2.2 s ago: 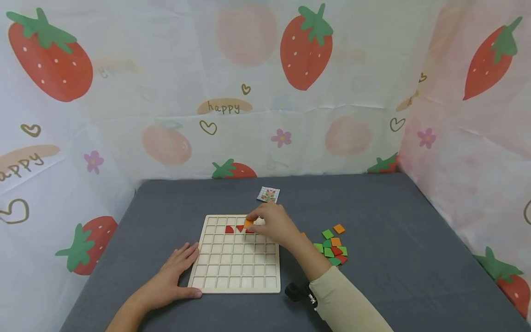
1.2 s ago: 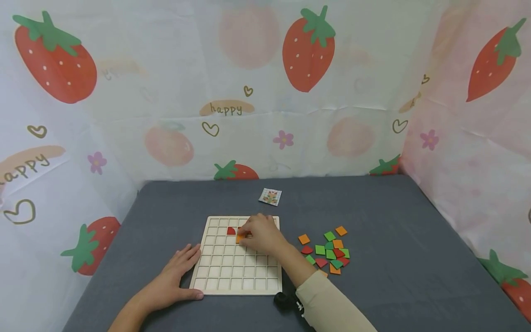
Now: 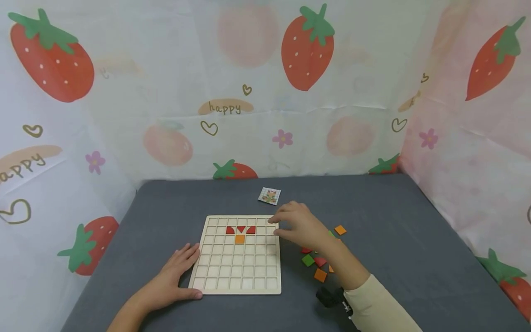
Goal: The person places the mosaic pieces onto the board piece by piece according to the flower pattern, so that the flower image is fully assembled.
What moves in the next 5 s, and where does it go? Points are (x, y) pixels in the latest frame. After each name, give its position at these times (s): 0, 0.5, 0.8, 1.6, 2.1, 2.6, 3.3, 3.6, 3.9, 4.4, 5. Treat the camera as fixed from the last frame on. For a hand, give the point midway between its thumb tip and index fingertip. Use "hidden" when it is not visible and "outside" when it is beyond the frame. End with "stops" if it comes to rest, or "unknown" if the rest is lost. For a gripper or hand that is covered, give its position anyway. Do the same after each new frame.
orange square tile: (303, 239) (303, 239) (303, 239) (303, 239) (303, 239) (303, 239) (296, 229) (284, 224) (267, 225) (251, 229) (251, 236)
right hand: (268, 224) (292, 227) (296, 227) (297, 233) (296, 234) (296, 234) (290, 226) (279, 222) (264, 222) (249, 224) (248, 231)

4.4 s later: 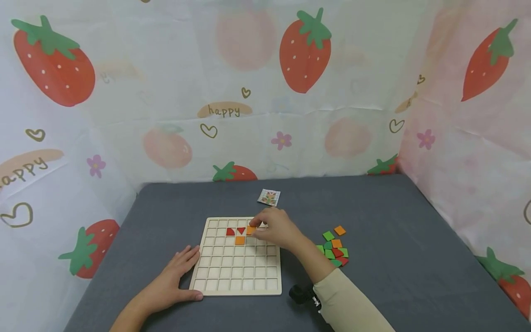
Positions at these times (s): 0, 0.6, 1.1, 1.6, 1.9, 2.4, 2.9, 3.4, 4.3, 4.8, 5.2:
right hand: (249, 226) (248, 232) (247, 235) (246, 236) (248, 235) (280, 217) (314, 217) (327, 218) (330, 225) stops

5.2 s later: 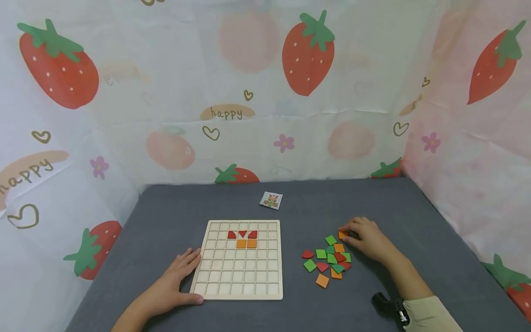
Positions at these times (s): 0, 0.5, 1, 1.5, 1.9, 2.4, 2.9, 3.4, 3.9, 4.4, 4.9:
orange square tile: (343, 234) (335, 225) (308, 221) (279, 222) (255, 226) (238, 233) (232, 240) stops
right hand: (333, 230) (326, 222) (300, 218) (274, 219) (252, 223) (234, 230) (229, 235) (228, 237) (228, 239) (229, 236) (255, 225)

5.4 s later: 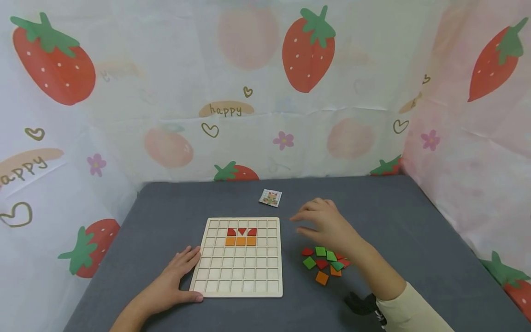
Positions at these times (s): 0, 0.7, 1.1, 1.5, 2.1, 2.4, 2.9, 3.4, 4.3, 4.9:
dark green quarter-circle tile: (337, 265) (337, 265) (337, 265) (337, 265) (336, 264) (337, 264) (337, 263) (334, 257) (311, 245) (280, 237)
right hand: (289, 224) (325, 242) (329, 253) (326, 259) (326, 262) (327, 261) (329, 259) (328, 254) (307, 244) (277, 236)

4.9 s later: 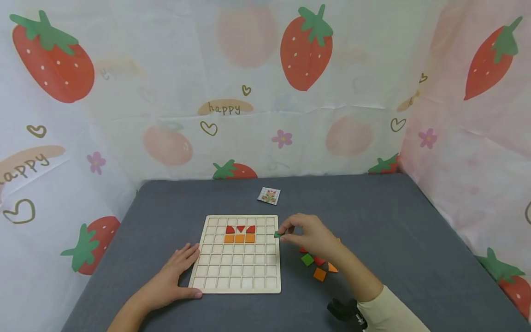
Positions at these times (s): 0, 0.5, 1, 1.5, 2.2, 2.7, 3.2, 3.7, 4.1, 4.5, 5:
dark green quarter-circle tile: (278, 234) (250, 235) (235, 240) (229, 241) (224, 239) (223, 239) (223, 240) (226, 242) (227, 245) stops
right hand: (276, 233) (249, 233) (233, 237) (233, 235) (225, 233) (224, 233) (224, 235) (227, 238) (229, 241) stops

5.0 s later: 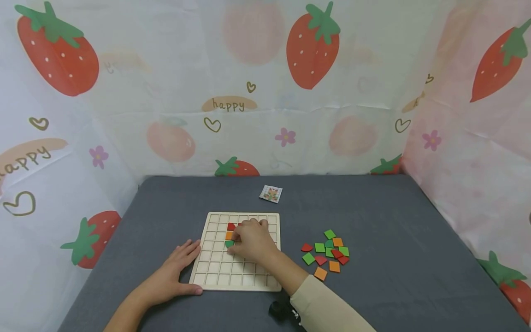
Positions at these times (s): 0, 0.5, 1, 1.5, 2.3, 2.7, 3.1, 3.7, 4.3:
right hand: (230, 241) (230, 238) (273, 214) (318, 224) (329, 236) stops

